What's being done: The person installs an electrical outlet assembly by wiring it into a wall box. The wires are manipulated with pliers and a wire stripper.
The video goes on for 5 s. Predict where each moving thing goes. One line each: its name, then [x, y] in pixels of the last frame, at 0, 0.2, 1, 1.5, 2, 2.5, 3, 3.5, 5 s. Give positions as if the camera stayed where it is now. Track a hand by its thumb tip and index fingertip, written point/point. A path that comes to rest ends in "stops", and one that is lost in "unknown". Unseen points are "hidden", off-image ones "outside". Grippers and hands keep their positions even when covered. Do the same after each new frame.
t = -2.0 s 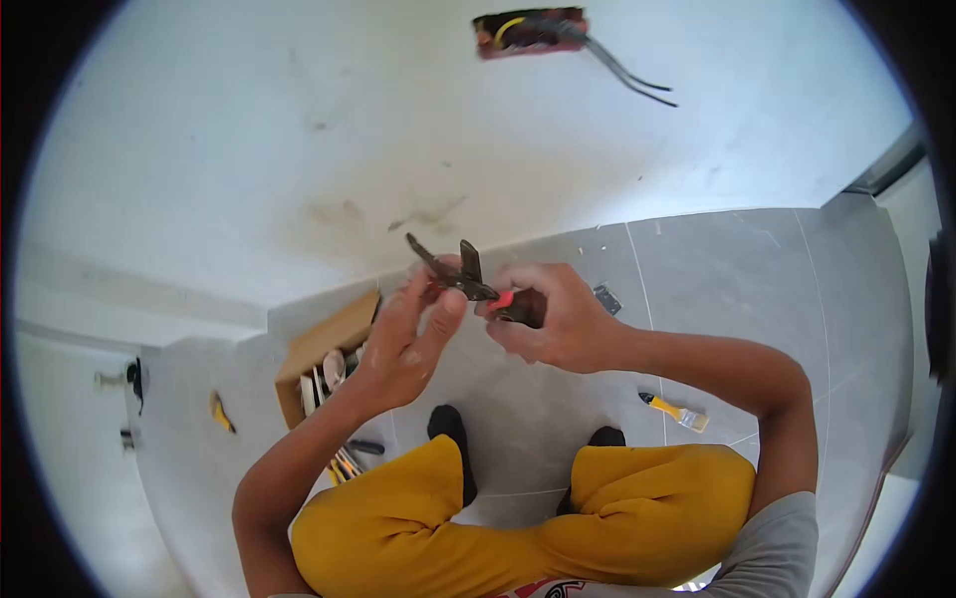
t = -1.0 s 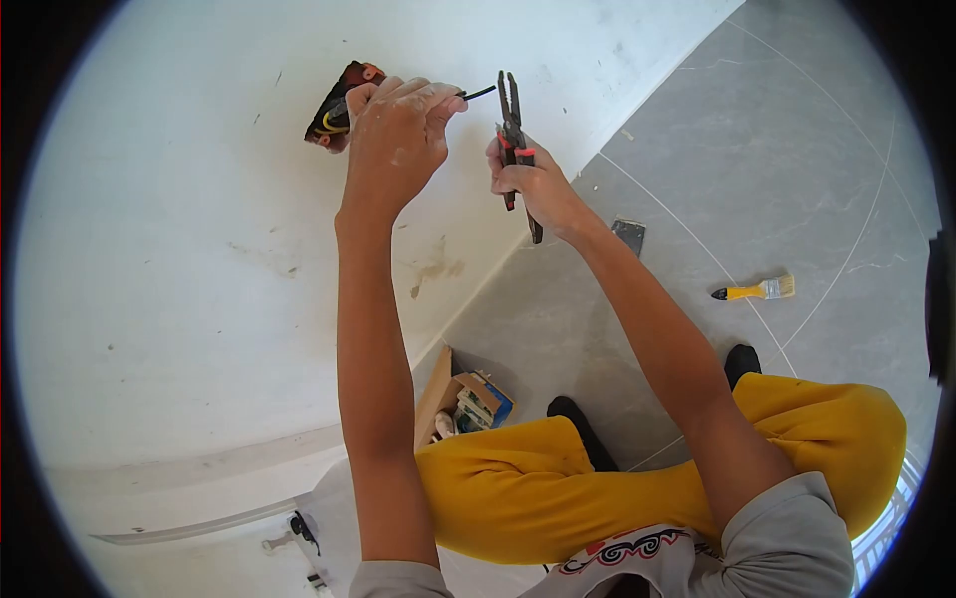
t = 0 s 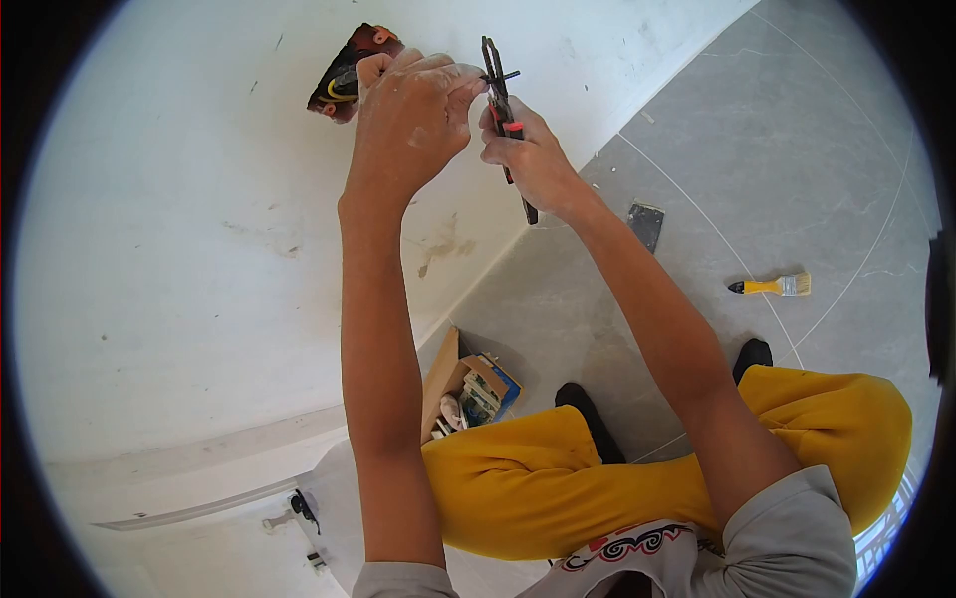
red and black wire stripper: [503, 115] [511, 139] [512, 154] [491, 160] [491, 153] [497, 147] [505, 141] [497, 164] [559, 145]
black insulated wire: [484, 79] [459, 44] [384, 81] [435, 120] [434, 118] [435, 111] [466, 102] [439, 138] [426, 112]
black insulated wire: [488, 76] [467, 31] [429, 41] stops
left hand: [469, 81]/[468, 79] [457, 57]/[455, 44] [460, 108]/[459, 103] [459, 118]/[446, 112] [460, 118]/[449, 111] [460, 108]/[451, 101] [468, 107]/[461, 97] [504, 178]/[440, 151] [455, 98]/[438, 89]
right hand: [486, 152]/[487, 131] [487, 176]/[482, 162] [500, 195]/[473, 169] [477, 209]/[448, 180] [474, 201]/[454, 177] [481, 186]/[480, 168] [490, 177]/[496, 165] [491, 222]/[481, 200] [533, 173]/[532, 147]

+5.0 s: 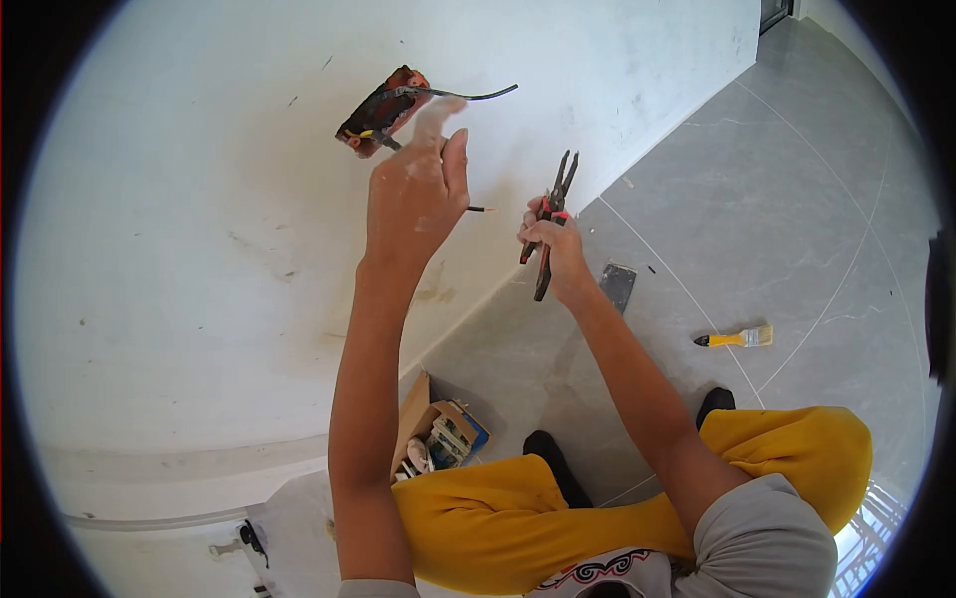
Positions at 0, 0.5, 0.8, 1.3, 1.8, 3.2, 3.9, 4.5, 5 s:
red and black wire stripper: [554, 206] [541, 173] [561, 165] [514, 175] [516, 171] [516, 171] [571, 207] [530, 184] [514, 178]
black insulated wire: [460, 97] [499, 134] [496, 117] [480, 103] [479, 125] [477, 128] [455, 163] [484, 129] [486, 135]
left hand: [479, 154]/[465, 144] [488, 141]/[494, 122] [481, 125]/[480, 114] [466, 118]/[481, 101] [469, 126]/[475, 117] [482, 139]/[471, 128] [509, 178]/[430, 178] [466, 132]/[467, 129] [471, 137]/[466, 135]
right hand: [528, 230]/[529, 206] [527, 211]/[507, 189] [538, 210]/[512, 182] [500, 219]/[473, 198] [508, 217]/[470, 192] [499, 211]/[500, 204] [529, 234]/[531, 219] [511, 226]/[493, 204] [504, 223]/[476, 202]

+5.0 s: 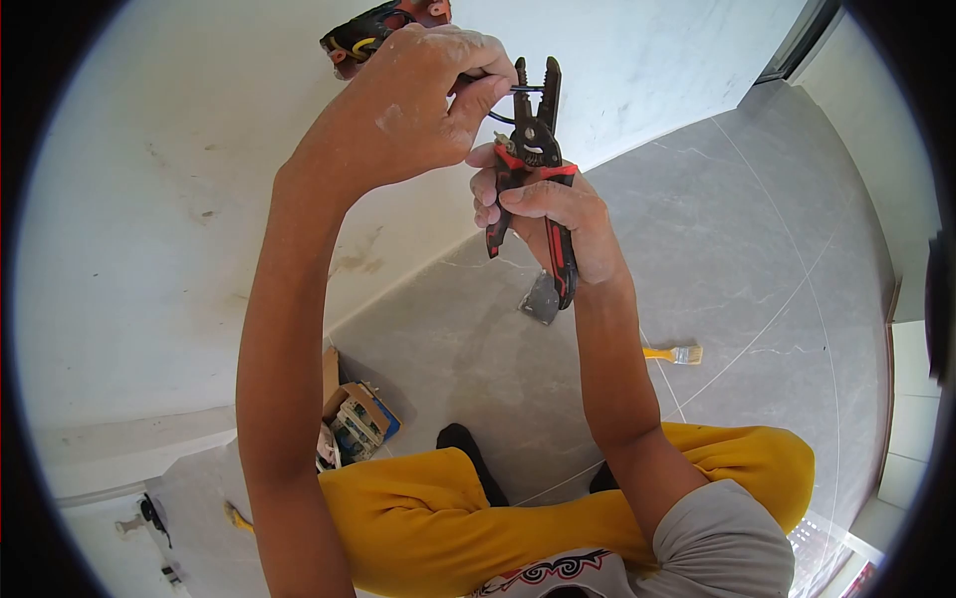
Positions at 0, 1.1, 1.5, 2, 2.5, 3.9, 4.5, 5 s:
red and black wire stripper: [535, 147] [531, 146] [534, 155] [527, 171] [558, 166] [532, 146] [539, 156] [601, 177]
black insulated wire: [517, 88] [517, 89] [501, 92] [495, 110] [516, 71] [517, 88] [501, 92] [473, 90]
left hand: [508, 84]/[495, 80] [499, 82]/[490, 82] [536, 147]/[482, 101] [522, 154]/[459, 118] [516, 81]/[497, 76] [501, 87]/[481, 95] [539, 152]/[472, 104] [525, 108]/[432, 106]
right hand: [513, 196]/[473, 162] [501, 185]/[493, 167] [505, 192]/[498, 175] [503, 203]/[505, 185] [525, 203]/[512, 165] [502, 179]/[492, 162] [507, 188]/[507, 176] [561, 197]/[568, 177]

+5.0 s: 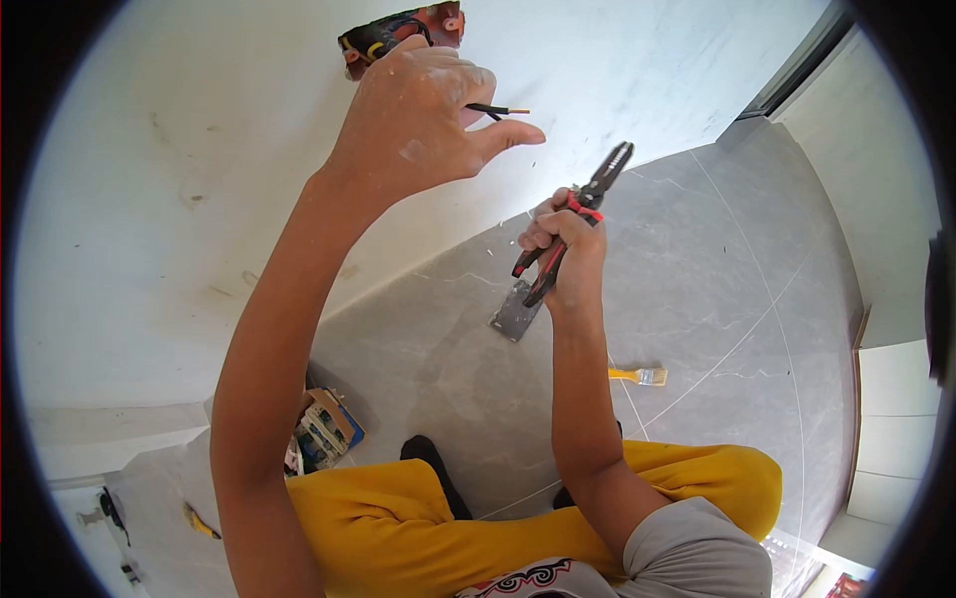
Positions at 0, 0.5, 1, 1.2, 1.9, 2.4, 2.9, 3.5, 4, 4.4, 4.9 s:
red and black wire stripper: [587, 200] [583, 190] [454, 272] [446, 339] [451, 358] stops
black insulated wire: [482, 108] [487, 98] [541, 106] hidden hidden hidden hidden hidden hidden hidden hidden
white outlet with green terminals: hidden hidden hidden [268, 487] [260, 474] [265, 473] [254, 485] [249, 480] [272, 483] stops
left hand: [528, 130]/[442, 117] [501, 127]/[486, 110] [484, 116]/[531, 108] [518, 148]/[535, 84] [272, 485]/[261, 476] [271, 482]/[261, 473] [248, 489]/[249, 466] [263, 479]/[257, 481] [295, 457]/[291, 458] [333, 428]/[325, 439] [325, 427]/[321, 431]
right hand: [547, 217]/[554, 198] [540, 217]/[539, 180] [446, 291]/[438, 276] [448, 342]/[455, 346] [408, 345]/[410, 329] [371, 394]/[369, 376] [348, 425]/[343, 411] [347, 414]/[341, 404] [363, 409]/[356, 399] [359, 412]/[355, 402] [353, 418]/[352, 410]

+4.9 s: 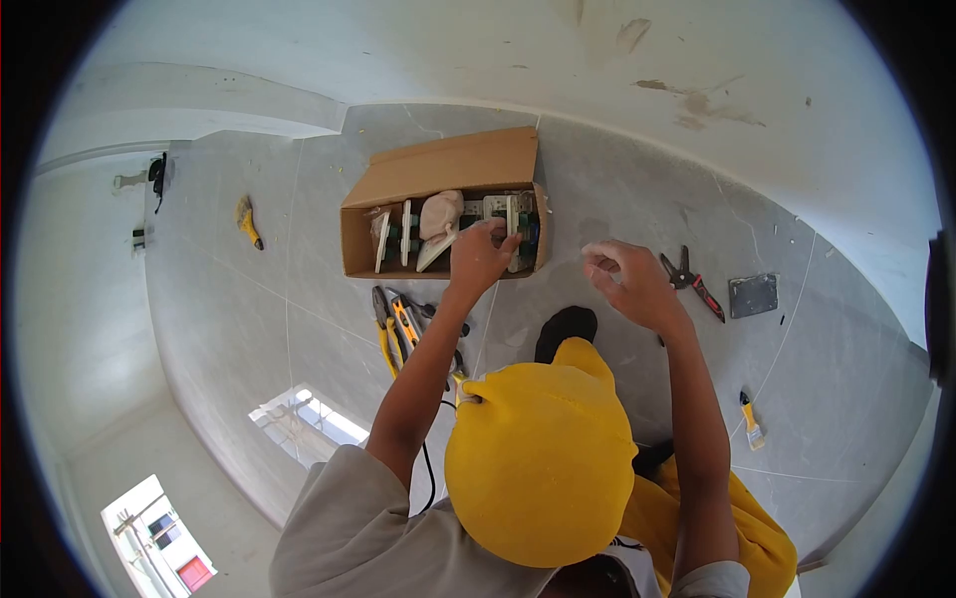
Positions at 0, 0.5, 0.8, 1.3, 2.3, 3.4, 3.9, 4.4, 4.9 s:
white outlet with blue jumper wires: [514, 230] [518, 257] [548, 282] [567, 300] [382, 255] [426, 252] [785, 234] hidden hidden
white outlet cover plate: hidden [529, 262] [549, 286] [568, 301] [472, 262] [489, 225] stops
left hand: [515, 234]/[502, 232] [502, 243]/[520, 231] [514, 238]/[567, 253] [563, 273]/[592, 293] [366, 247]/[394, 224] [415, 257]/[437, 222] [805, 302]/[791, 193] unknown
right hand: [592, 271]/[591, 257] [589, 264]/[590, 224] [590, 287]/[602, 240] [579, 303]/[610, 253] [487, 273]/[493, 266] [579, 287]/[580, 279] [773, 283]/[818, 218] unknown

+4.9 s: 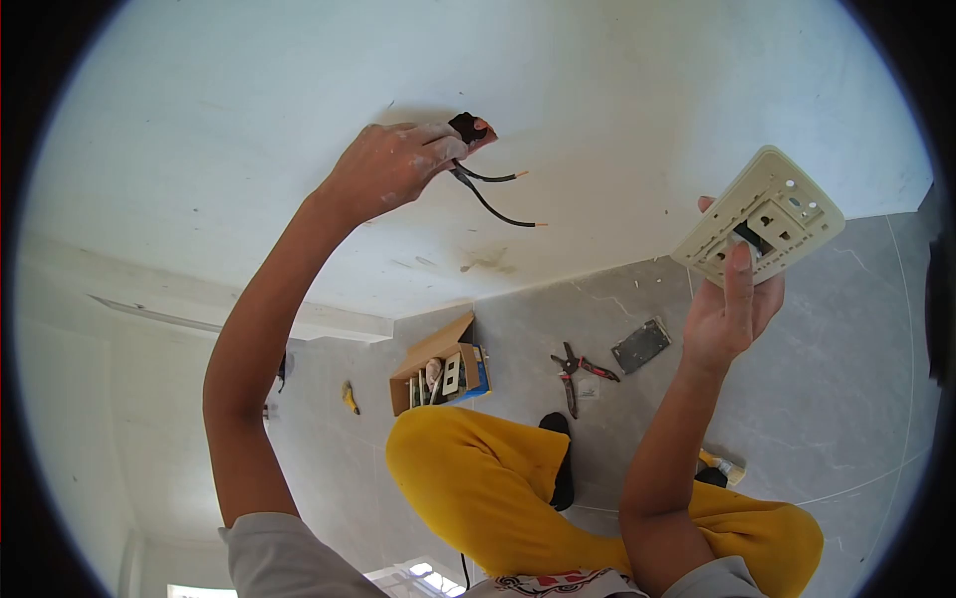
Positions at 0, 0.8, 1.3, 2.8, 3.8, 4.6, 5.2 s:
black insulated wire: [484, 203] [447, 209] [472, 204] [422, 190] [460, 195] hidden hidden
black insulated wire: [484, 178] [483, 171] [483, 171] [483, 171] [483, 171] [398, 237] [403, 244]
white outlet with blue jumper wires: [757, 224] [435, 257] [357, 273] [354, 258] [347, 247] [341, 246] [344, 257]
left hand: [434, 159]/[451, 151] [469, 315]/[422, 222] [288, 290]/[378, 205] [365, 298]/[320, 219] [344, 284]/[309, 220] [349, 288]/[302, 214] [344, 300]/[307, 221]
right hand: [749, 252]/[749, 201] [457, 287]/[487, 225] [532, 192]/[535, 170] [410, 252]/[410, 244] [475, 256]/[471, 247] [395, 237]/[395, 231] [413, 239]/[403, 238]

